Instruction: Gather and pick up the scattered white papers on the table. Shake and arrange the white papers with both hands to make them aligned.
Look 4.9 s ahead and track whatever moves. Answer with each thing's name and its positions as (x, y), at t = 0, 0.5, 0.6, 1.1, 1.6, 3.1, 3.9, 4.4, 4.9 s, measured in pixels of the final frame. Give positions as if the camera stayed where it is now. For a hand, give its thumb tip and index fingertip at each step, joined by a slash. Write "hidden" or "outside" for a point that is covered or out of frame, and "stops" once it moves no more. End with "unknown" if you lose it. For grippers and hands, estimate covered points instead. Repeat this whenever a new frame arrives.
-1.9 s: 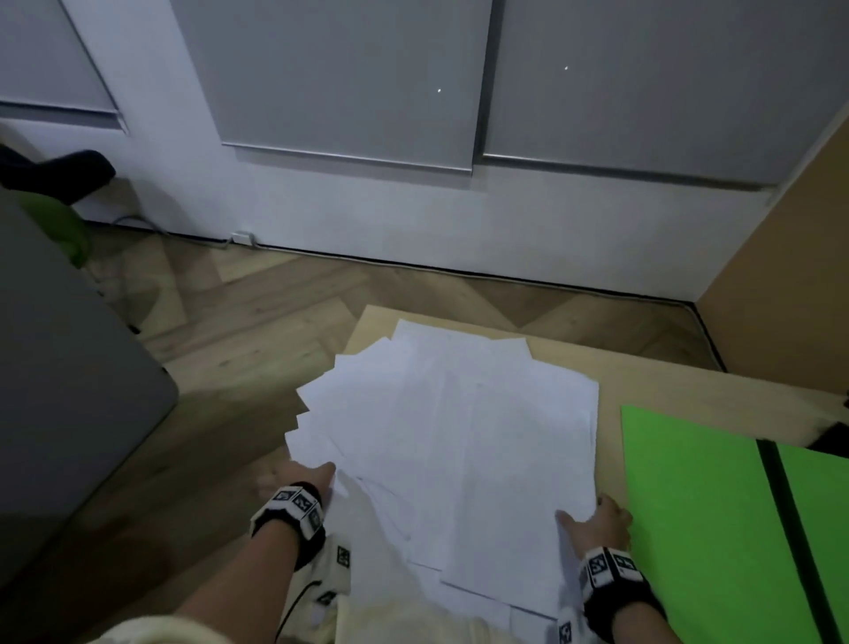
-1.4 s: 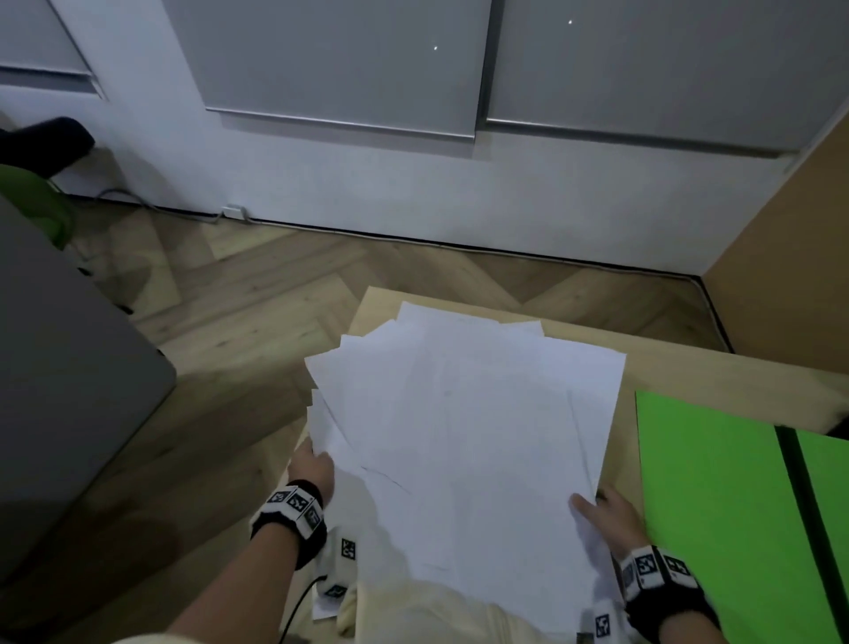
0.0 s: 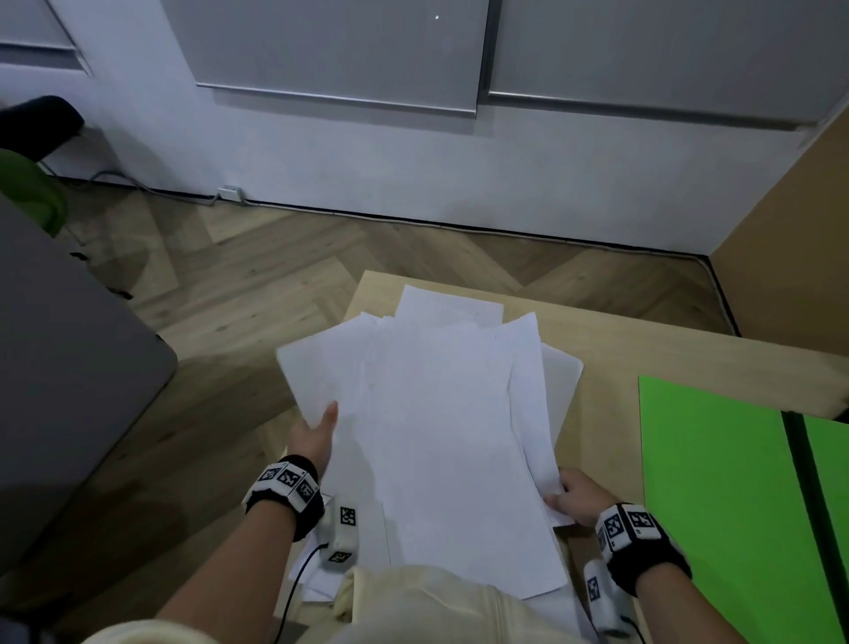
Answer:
stack of white papers: (440, 445) (469, 425) (476, 424) (487, 426) (465, 420) (470, 402) (516, 222) (524, 192) (490, 303)
left hand: (336, 399)/(330, 415) (379, 387)/(371, 404) (373, 394)/(348, 401) (384, 385)/(369, 391) (427, 399)/(399, 406) (397, 427)/(375, 422) (405, 267)/(394, 263) (429, 281)/(416, 248) (434, 317)/(430, 288)
right hand: (534, 494)/(531, 489) (544, 452)/(548, 449) (558, 453)/(575, 458) (559, 453)/(574, 445) (517, 433)/(531, 421) (534, 448)/(537, 437) (590, 316)/(594, 306) (589, 293)/(628, 272) (559, 329)/(580, 301)

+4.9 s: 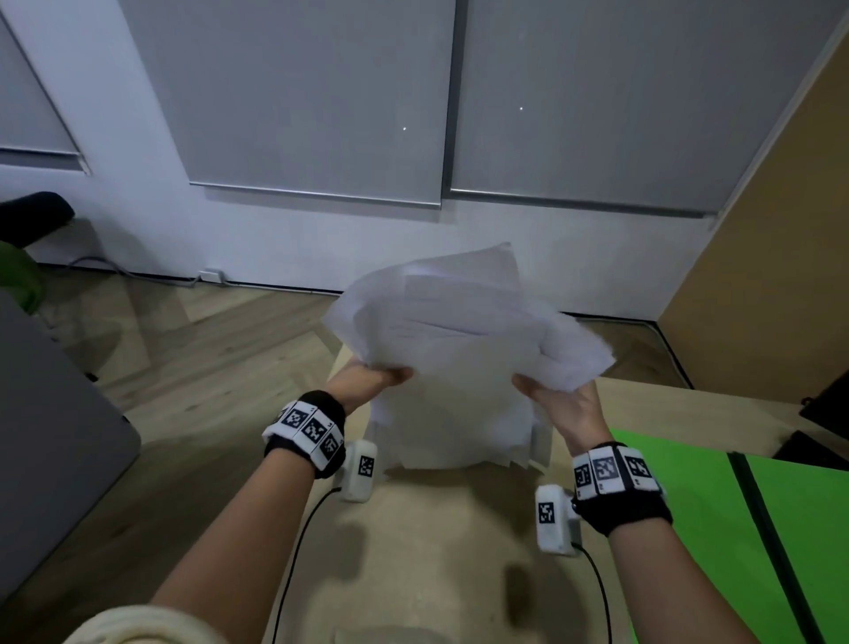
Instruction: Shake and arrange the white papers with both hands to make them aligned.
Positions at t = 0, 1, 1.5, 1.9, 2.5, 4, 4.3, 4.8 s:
stack of white papers: (458, 359) (454, 386) (466, 345) (460, 389) (452, 390) (459, 390) (460, 392) (455, 422)
left hand: (410, 373)/(406, 349) (392, 320)/(399, 327) (409, 262)/(430, 278) (401, 298)/(398, 338) (407, 336)/(399, 338) (411, 361)/(416, 349) (442, 373)/(435, 344) (437, 356)/(425, 354)
right hand: (516, 377)/(531, 354) (508, 384)/(512, 356) (530, 334)/(537, 327) (531, 336)/(529, 348) (540, 333)/(556, 317) (521, 365)/(527, 348) (506, 379)/(515, 369) (484, 360)/(493, 374)

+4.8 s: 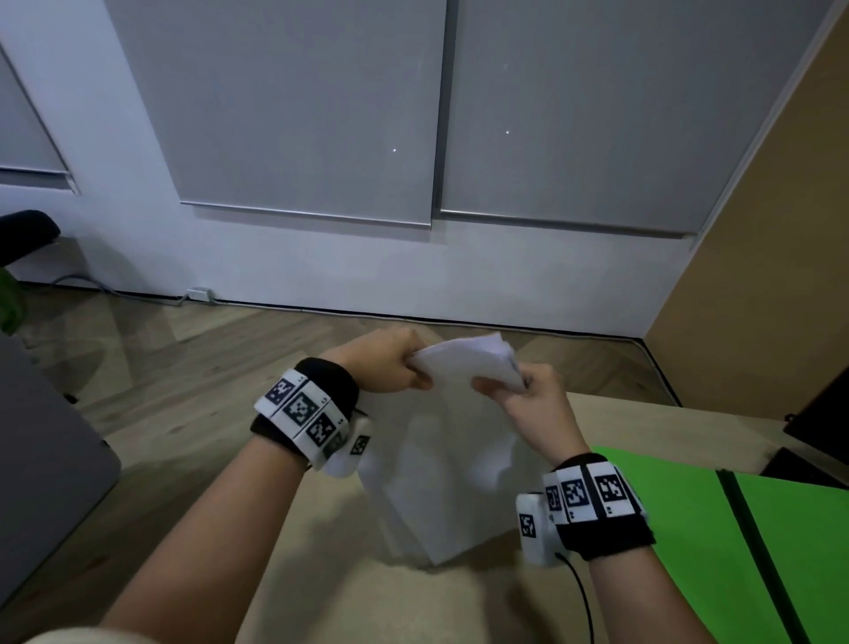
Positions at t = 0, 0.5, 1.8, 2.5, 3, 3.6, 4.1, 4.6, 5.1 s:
stack of white papers: (448, 445) (431, 414) (430, 441) (434, 441) (442, 452) (439, 434) (448, 439) (439, 417) (453, 392)
left hand: (430, 378)/(418, 376) (334, 367)/(329, 374) (363, 425)/(356, 418) (364, 423)/(357, 412) (374, 429)/(371, 429) (361, 397)/(352, 414) (465, 392)/(455, 384) (385, 349)/(392, 349) (396, 347)/(405, 344)
right hand: (476, 382)/(486, 396) (525, 443)/(538, 458) (511, 415)/(509, 432) (502, 443)/(510, 441) (535, 422)/(530, 435) (511, 430)/(514, 425) (478, 384)/(478, 384) (539, 374)/(537, 365) (521, 362)/(511, 368)

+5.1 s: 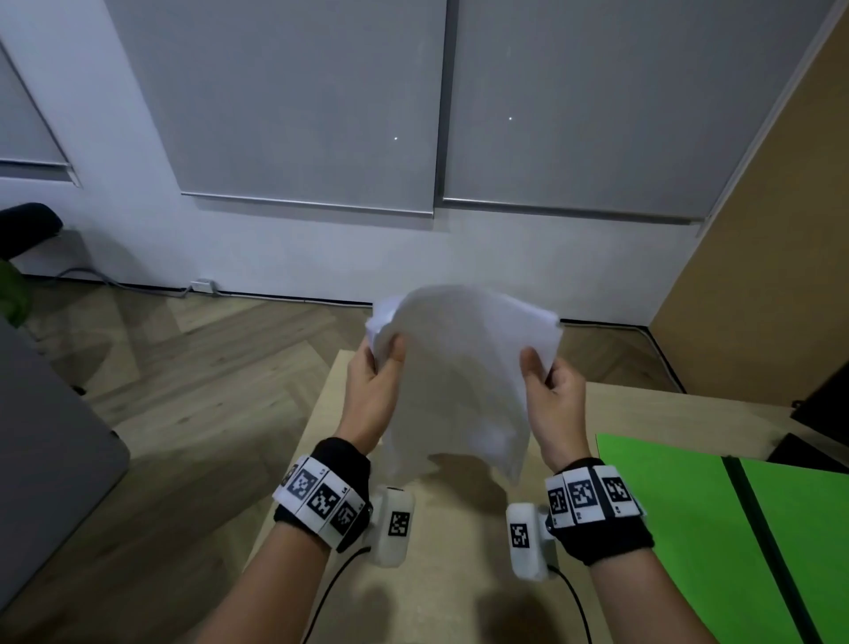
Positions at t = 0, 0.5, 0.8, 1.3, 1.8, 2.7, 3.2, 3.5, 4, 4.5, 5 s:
stack of white papers: (458, 378) (467, 403) (459, 403) (468, 410) (475, 416) (470, 415) (454, 435) (458, 446) (435, 400) (443, 434) (447, 442)
left hand: (400, 334)/(410, 331) (405, 316)/(394, 354) (410, 313)/(407, 357) (409, 322)/(405, 359) (450, 367)/(441, 350) (434, 383)/(438, 369) (419, 388)/(436, 393) (382, 430)/(376, 427) (361, 409)/(355, 388) (380, 431)/(373, 423) (378, 411)/(369, 423)
right hand: (526, 348)/(516, 354) (535, 342)/(547, 330) (507, 359)/(502, 364) (513, 364)/(514, 354) (525, 364)/(524, 356) (514, 390)/(518, 384) (494, 383)/(488, 361) (525, 392)/(520, 403) (518, 404)/(519, 427) (524, 420)/(526, 426) (517, 422)/(531, 411)

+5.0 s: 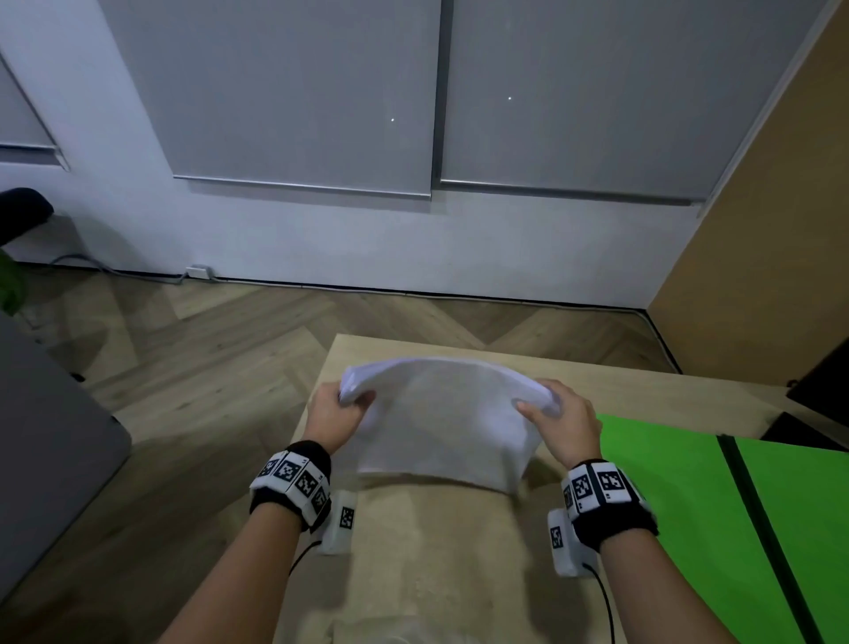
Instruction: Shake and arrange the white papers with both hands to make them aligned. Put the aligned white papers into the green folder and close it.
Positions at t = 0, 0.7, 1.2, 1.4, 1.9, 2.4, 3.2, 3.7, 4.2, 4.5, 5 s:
stack of white papers: (444, 422) (454, 366) (445, 401) (446, 389) (445, 400) (497, 429) (736, 553) (759, 564) (739, 519) (659, 507) (618, 513)
green folder with black spine: (756, 534) (756, 534) (756, 534) (756, 534) (756, 534) (756, 534) (756, 534) (778, 571) (630, 508) (581, 498) (557, 498)
left hand: (375, 392)/(367, 405) (390, 324)/(380, 302) (412, 368)/(413, 339) (402, 357)/(408, 339) (407, 404)/(414, 395) (435, 407)/(447, 408) (605, 527)/(603, 527) (642, 515)/(639, 535) (542, 436)/(537, 447) (502, 426)/(500, 437) (499, 441)/(498, 439)
right hand: (514, 402)/(528, 391) (510, 355)/(502, 362) (489, 356)/(486, 353) (490, 349)/(490, 344) (474, 397)/(482, 392) (520, 412)/(522, 407) (794, 560)/(814, 564) (812, 580)/(829, 584) (789, 529)/(782, 523) (705, 507)/(709, 502) (662, 509)/(669, 497)

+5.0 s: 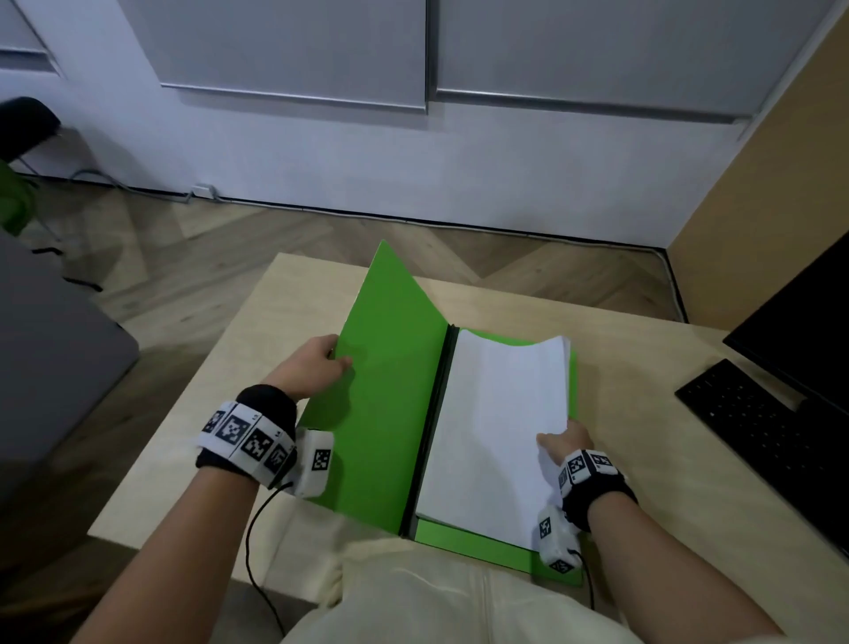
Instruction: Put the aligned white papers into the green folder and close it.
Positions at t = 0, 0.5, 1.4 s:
green folder with black spine: (424, 418) (441, 427) (491, 439)
left hand: (350, 358)/(357, 357) (422, 375)/(436, 376) (446, 436)/(428, 424)
right hand: (542, 440)/(561, 430) (509, 335)/(503, 348) (564, 473)/(569, 469)

